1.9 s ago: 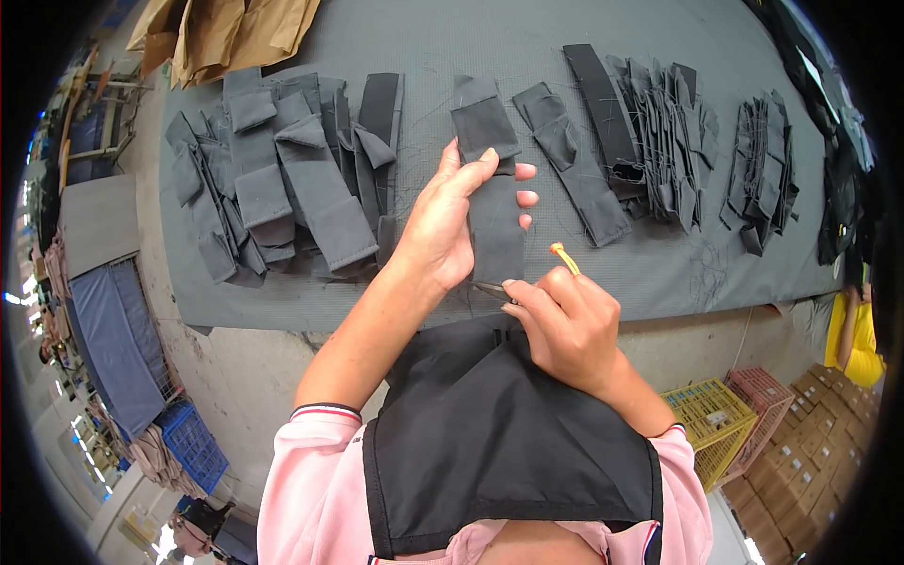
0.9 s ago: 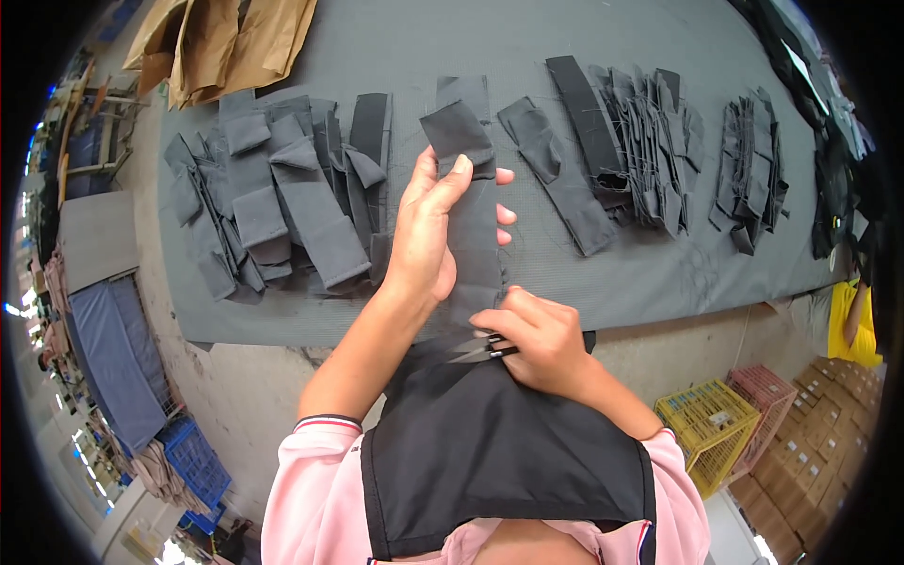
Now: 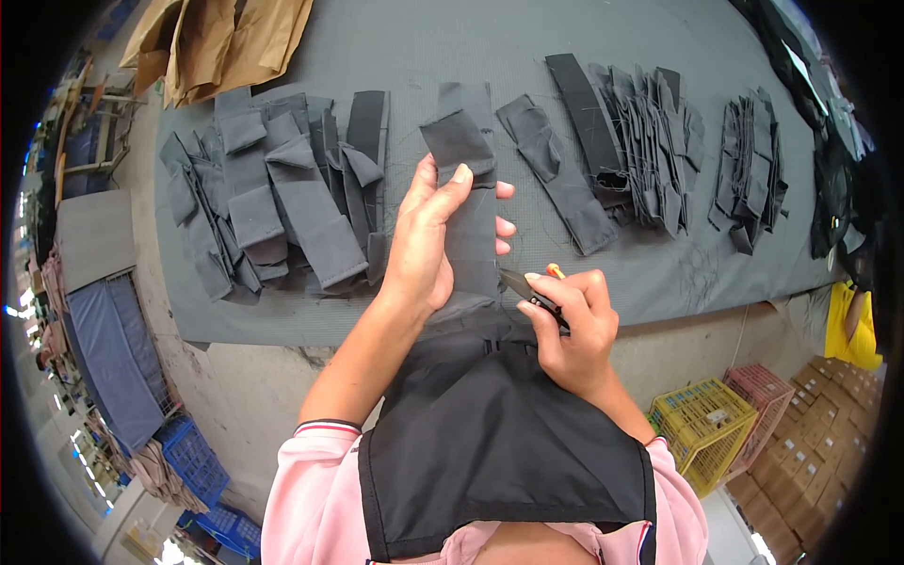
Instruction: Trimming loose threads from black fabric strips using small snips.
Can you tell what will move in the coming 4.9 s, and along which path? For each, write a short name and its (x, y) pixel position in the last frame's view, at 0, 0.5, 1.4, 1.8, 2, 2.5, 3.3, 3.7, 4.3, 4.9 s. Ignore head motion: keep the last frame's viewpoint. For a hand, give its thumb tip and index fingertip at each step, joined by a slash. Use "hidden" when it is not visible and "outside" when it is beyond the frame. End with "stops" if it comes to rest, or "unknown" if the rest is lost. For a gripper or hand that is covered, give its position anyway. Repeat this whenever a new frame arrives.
black thread snips with orange cord: (531, 294) (526, 294) (526, 295) (526, 294) (530, 301) (498, 304) (530, 272) (573, 189) (557, 268) (538, 270)
dark grey fabric strip: (469, 201) (469, 201) (478, 205) (481, 210) (480, 208) (488, 224) (511, 243) (505, 257) (466, 278) (468, 289)
left hand: (465, 166)/(471, 160) (467, 169)/(475, 163) (480, 174)/(479, 159) (480, 181)/(484, 174) (477, 181)/(483, 176) (483, 199)/(488, 172) (496, 265)/(479, 192) (504, 276)/(489, 241) (475, 251)/(478, 221) (481, 259)/(485, 230)
right hand: (527, 297)/(535, 273) (527, 304)/(535, 281) (531, 310)/(537, 286) (532, 307)/(539, 284) (529, 311)/(539, 286) (506, 313)/(515, 296) (526, 257)/(519, 222) (545, 189)/(542, 199) (533, 263)/(547, 237) (529, 273)/(541, 251)

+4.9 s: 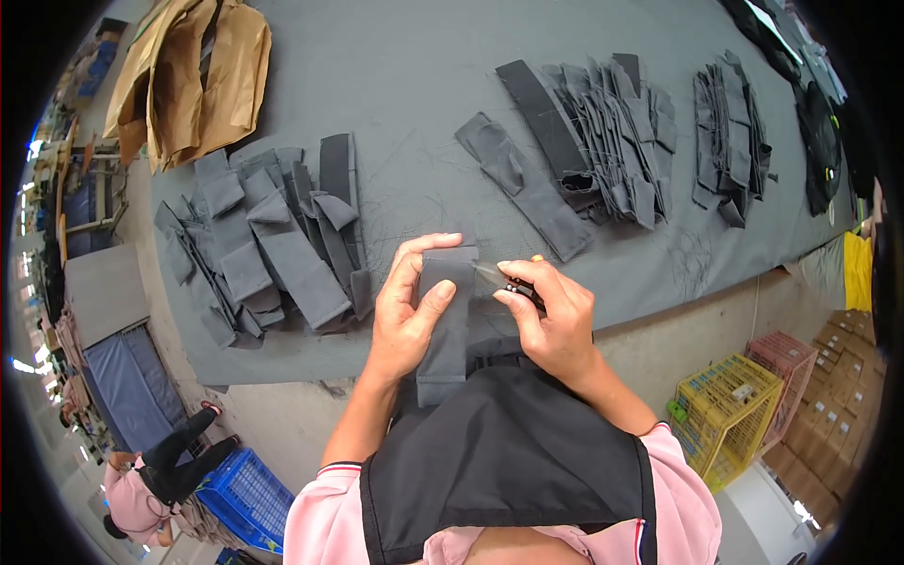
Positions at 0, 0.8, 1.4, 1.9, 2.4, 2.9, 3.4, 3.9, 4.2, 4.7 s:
black thread snips with orange cord: (511, 285) (489, 279) (516, 370) (514, 258) (512, 253) (495, 261) (475, 253) (477, 249) (498, 243) (495, 225)
dark grey fabric strip: (446, 314) (451, 314) (439, 284) (448, 254) (435, 250) (450, 247) (447, 233) (448, 227) (452, 241) (472, 267)
left hand: (454, 284)/(455, 255) (469, 293)/(454, 284) (430, 213)/(439, 231) (426, 263)/(409, 222) (440, 263)/(430, 275) (452, 270)/(441, 279) (452, 268)/(441, 274) (457, 267)/(440, 272) (458, 261)/(441, 276) (465, 259)/(464, 275)
right hand: (504, 289)/(511, 267) (488, 286)/(495, 264) (488, 339)/(490, 313) (480, 256)/(498, 267) (490, 258)/(502, 245) (492, 267)/(500, 244) (477, 265)/(483, 239) (479, 254)/(484, 233) (491, 251)/(498, 232) (470, 231)/(487, 235)

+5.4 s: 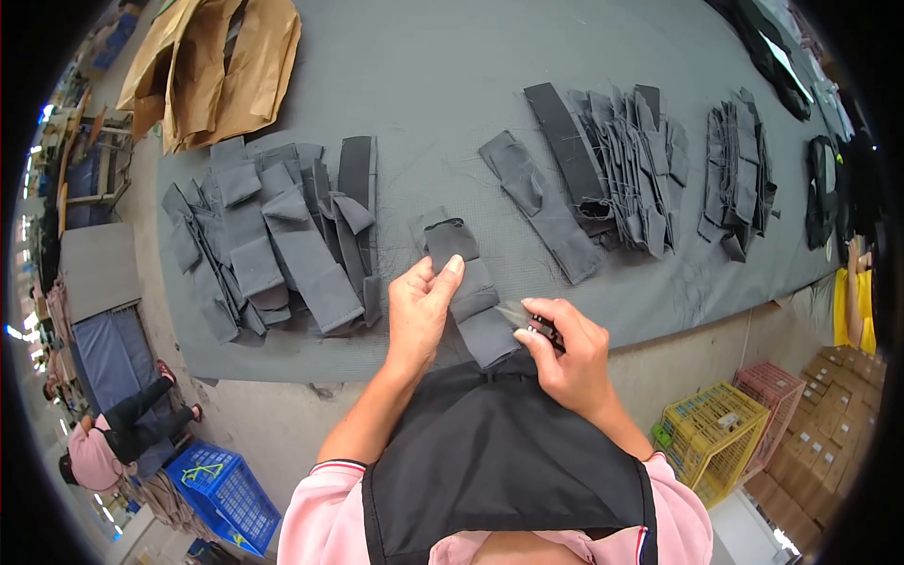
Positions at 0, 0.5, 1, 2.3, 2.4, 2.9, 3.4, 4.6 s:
black thread snips with orange cord: (534, 326) (499, 321) (503, 318) (549, 312) (534, 306) (564, 229) (570, 218) (600, 271)
dark grey fabric strip: (469, 287) (470, 278) (473, 280) (474, 288) (480, 293) (229, 347) hidden hidden
dark grey fabric strip: (540, 205) (540, 205) (540, 205) (540, 205) (540, 205) (540, 205) (540, 205) (438, 197)
left hand: (458, 258)/(443, 288) (467, 258)/(446, 292) (470, 254)/(451, 289) (461, 263)/(468, 263) (466, 267)/(473, 260) (184, 341)/(233, 318) (200, 274)/(174, 263) (483, 230)/(450, 194)
right hand: (520, 328)/(531, 309) (497, 328)/(509, 306) (499, 325)/(511, 301) (527, 314)/(543, 297) (517, 312)/(531, 298) (573, 244)/(570, 212) (569, 217)/(582, 206) (578, 271)/(566, 278)

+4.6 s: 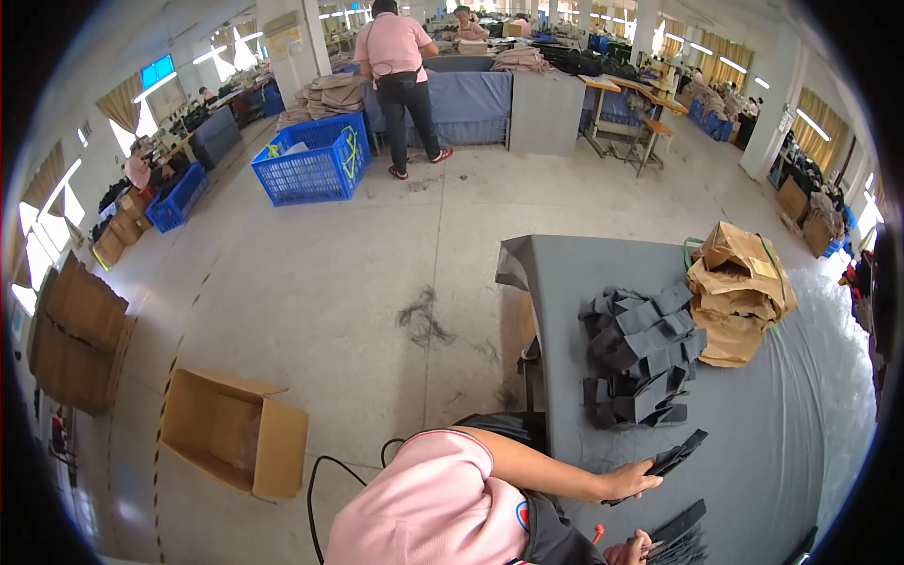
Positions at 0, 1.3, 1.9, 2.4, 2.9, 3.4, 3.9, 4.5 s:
black thread snips with orange cord: (643, 548) (651, 526) (641, 522) (669, 522) (654, 536) (647, 514) (649, 510) (639, 498)
dark grey fabric strip: (667, 460) (662, 513) (654, 504) (658, 500) (655, 512) (642, 501) (637, 494) (627, 479)
left hand: (662, 484)/(663, 467) (652, 502)/(669, 488) (643, 499)/(664, 485) (663, 497)/(681, 480) (654, 507)/(679, 487) (629, 498)/(653, 492) (641, 480)/(654, 474) (641, 465)/(638, 471)
right hand: (643, 537)/(634, 533) (651, 517)/(673, 507) (636, 514)/(660, 502) (664, 503)/(676, 503) (655, 514)/(664, 518) (643, 511)/(657, 513) (635, 513)/(661, 510) (627, 507)/(642, 498)

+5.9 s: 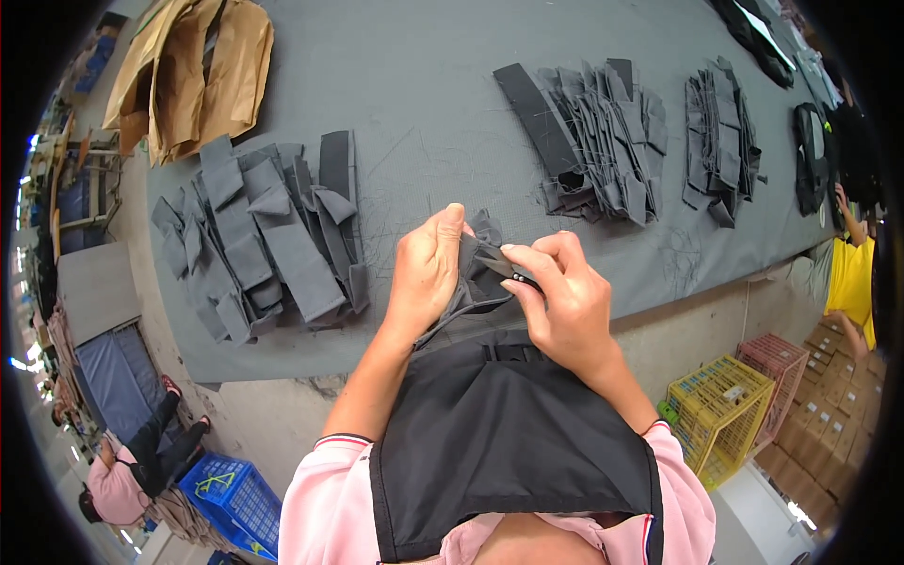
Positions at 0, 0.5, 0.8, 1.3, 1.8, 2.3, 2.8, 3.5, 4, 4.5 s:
black thread snips with orange cord: (510, 270) (514, 272) (496, 282) (473, 305) (470, 317) (498, 306) (514, 318) (524, 289) (500, 290) (491, 285)
dark grey fabric strip: (473, 280) (471, 287) (459, 308) (452, 322) (454, 325) (455, 321) (485, 265) (467, 221) (470, 224) (468, 228)
left hand: (454, 207)/(462, 240) (453, 211)/(464, 245) (463, 223)/(474, 265) (478, 238)/(476, 281) (489, 253)/(485, 296) (481, 245)/(479, 285) (477, 248)/(472, 253) (466, 279)/(435, 221) (466, 290)/(448, 228) (467, 295)/(447, 231)
right hand: (517, 280)/(522, 245) (511, 280)/(515, 253) (523, 292)/(511, 271) (517, 312)/(515, 301) (514, 320)/(514, 315) (524, 316)/(501, 296) (506, 316)/(494, 294) (524, 295)/(528, 267) (518, 296)/(524, 280) (512, 298)/(514, 285)

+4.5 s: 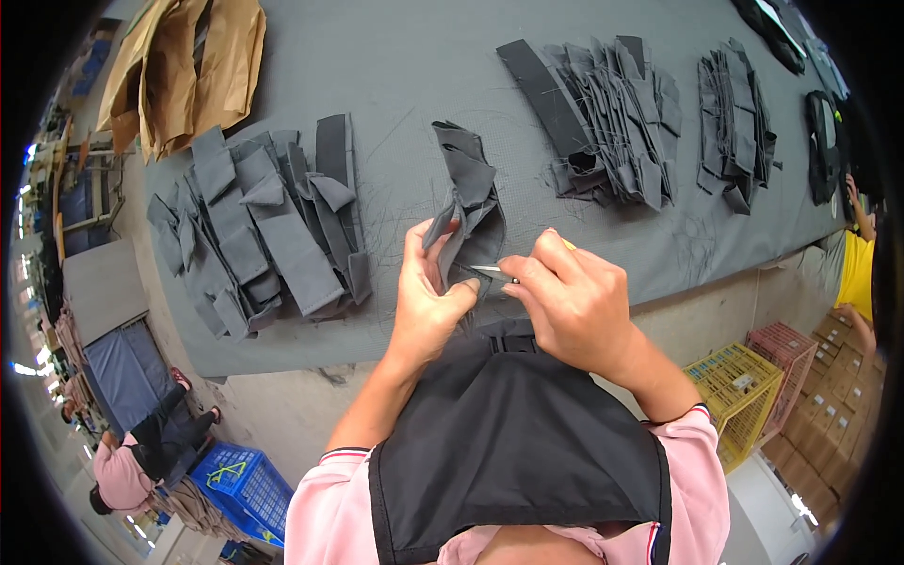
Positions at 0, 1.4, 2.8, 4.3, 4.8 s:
black thread snips with orange cord: (499, 273) (515, 265) (492, 271) (526, 271) (505, 269)
dark grey fabric strip: (473, 212) (439, 198) (447, 200) (440, 213) (438, 217)
left hand: (473, 283)/(450, 216) (418, 214)/(470, 200) (420, 229)/(458, 210) (414, 229)/(457, 214) (426, 231)/(453, 231)
right hand: (521, 287)/(524, 273) (504, 271)/(515, 248) (492, 278)/(498, 257) (518, 275)/(526, 252) (515, 274)/(516, 256)

